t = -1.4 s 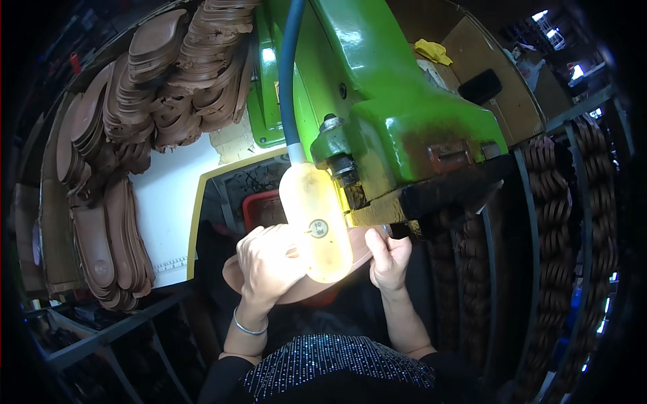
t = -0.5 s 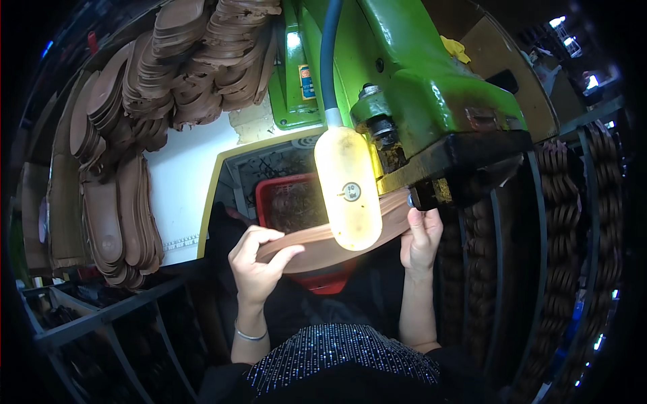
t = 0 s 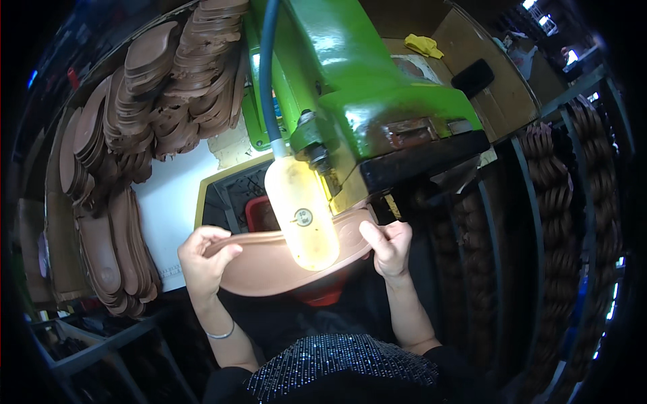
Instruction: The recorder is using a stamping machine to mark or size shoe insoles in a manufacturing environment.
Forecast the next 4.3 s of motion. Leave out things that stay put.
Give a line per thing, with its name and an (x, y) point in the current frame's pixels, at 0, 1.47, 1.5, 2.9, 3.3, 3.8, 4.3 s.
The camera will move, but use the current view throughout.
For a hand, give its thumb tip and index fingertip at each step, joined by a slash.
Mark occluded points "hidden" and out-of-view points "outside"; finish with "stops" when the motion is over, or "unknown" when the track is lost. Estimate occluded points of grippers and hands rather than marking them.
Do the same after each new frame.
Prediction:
brown shoe insole: (287, 261) (465, 144) (465, 144) (465, 144) hidden hidden hidden
brown shoe insole: (99, 252) (95, 262) (96, 264) (340, 287) (355, 276) (368, 261) (363, 237)
left hand: (238, 247)/(225, 237) (144, 271)/(125, 268) (145, 272)/(125, 269) (299, 277)/(296, 207) (353, 254)/(352, 227) (337, 236)/(335, 229) (309, 244)/(304, 227)
right hand: (364, 226)/(366, 225) (416, 177)/(430, 164) (409, 186)/(416, 169) outside (360, 298)/(356, 285) (389, 297)/(385, 267) (427, 217)/(428, 190)

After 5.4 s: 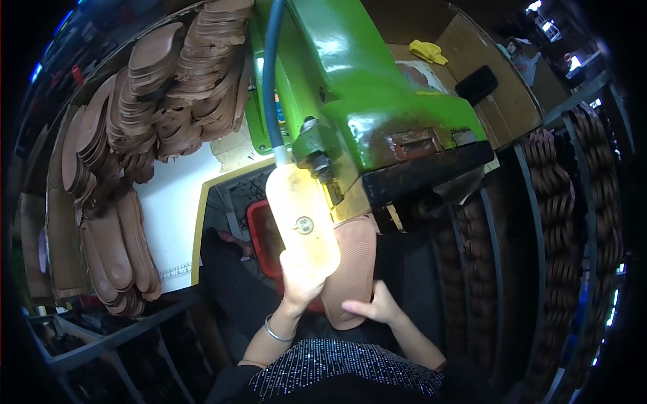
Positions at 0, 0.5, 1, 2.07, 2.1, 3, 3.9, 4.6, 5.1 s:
brown shoe insole: (350, 269) (387, 256) (316, 249) (322, 249) (325, 248) (333, 281) (463, 203) (469, 143) (471, 141)
brown shoe insole: (110, 247) (110, 247) (110, 247) (110, 247) (110, 247) (110, 247) (110, 247) (114, 247) (323, 260)
left hand: (331, 247)/(329, 230) (333, 249)/(324, 230) (251, 249)/(247, 242) (286, 256)/(272, 238) (296, 256)/(282, 238) (324, 276)/(313, 275) (159, 259)/(140, 256) (130, 283)/(122, 290) (279, 284)/(255, 238)
right hand: (346, 305)/(344, 285) (445, 243)/(447, 237) (383, 217)/(382, 200) (378, 223)/(377, 210) (379, 221)/(379, 207) (333, 237)/(353, 230) (510, 215)/(520, 201) (461, 166)/(473, 166) (366, 267)/(357, 245)

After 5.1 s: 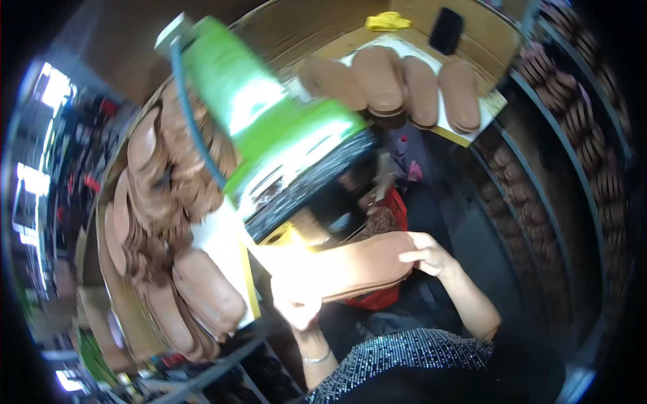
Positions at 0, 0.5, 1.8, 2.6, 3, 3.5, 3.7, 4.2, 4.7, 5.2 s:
brown shoe insole: (349, 267) (377, 265) (404, 226) (388, 237) (351, 260) (362, 254) (358, 261) (357, 258) (326, 291) (354, 257)
left hand: (315, 298)/(287, 264) (367, 235)/(359, 240) (363, 253)/(355, 240) (337, 261)/(330, 246) (310, 281)/(304, 268) (321, 275)/(315, 264) (320, 281)/(313, 270) (321, 278)/(315, 268) (293, 323)/(289, 318) (318, 269)/(305, 262)
right hand: (402, 258)/(389, 240) (393, 307)/(390, 290) (468, 139)/(447, 127) (449, 149)/(440, 130) (428, 190)/(426, 161) (441, 161)/(423, 146) (451, 163)/(427, 146) (450, 158)/(426, 142) (384, 229)/(376, 213) (412, 197)/(412, 170)

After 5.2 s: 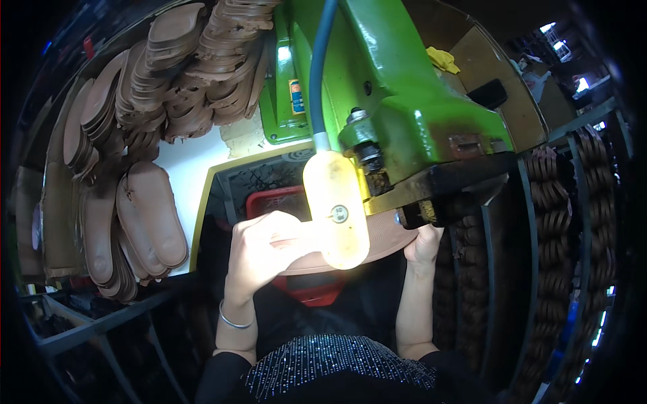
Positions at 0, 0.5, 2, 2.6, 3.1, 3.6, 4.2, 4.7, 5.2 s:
brown shoe insole: (344, 245) (299, 256) (333, 250) (337, 272) (367, 273) (374, 255) (346, 243) (354, 250) (365, 247)
left hand: (305, 244)/(294, 231) (267, 262)/(249, 244) (323, 239)/(319, 222) (314, 268)/(306, 254) (351, 245)/(344, 231) (318, 257)/(308, 235) (309, 243)/(295, 235) (308, 240)/(292, 239) (320, 235)/(313, 230)
right hand: (410, 213)/(418, 190) (369, 229)/(377, 206) (398, 218)/(402, 213) (348, 233)/(348, 216) (365, 312)/(363, 294) (438, 234)/(438, 222) (399, 219)/(408, 208) (408, 212)/(411, 192) (425, 210)/(427, 193)

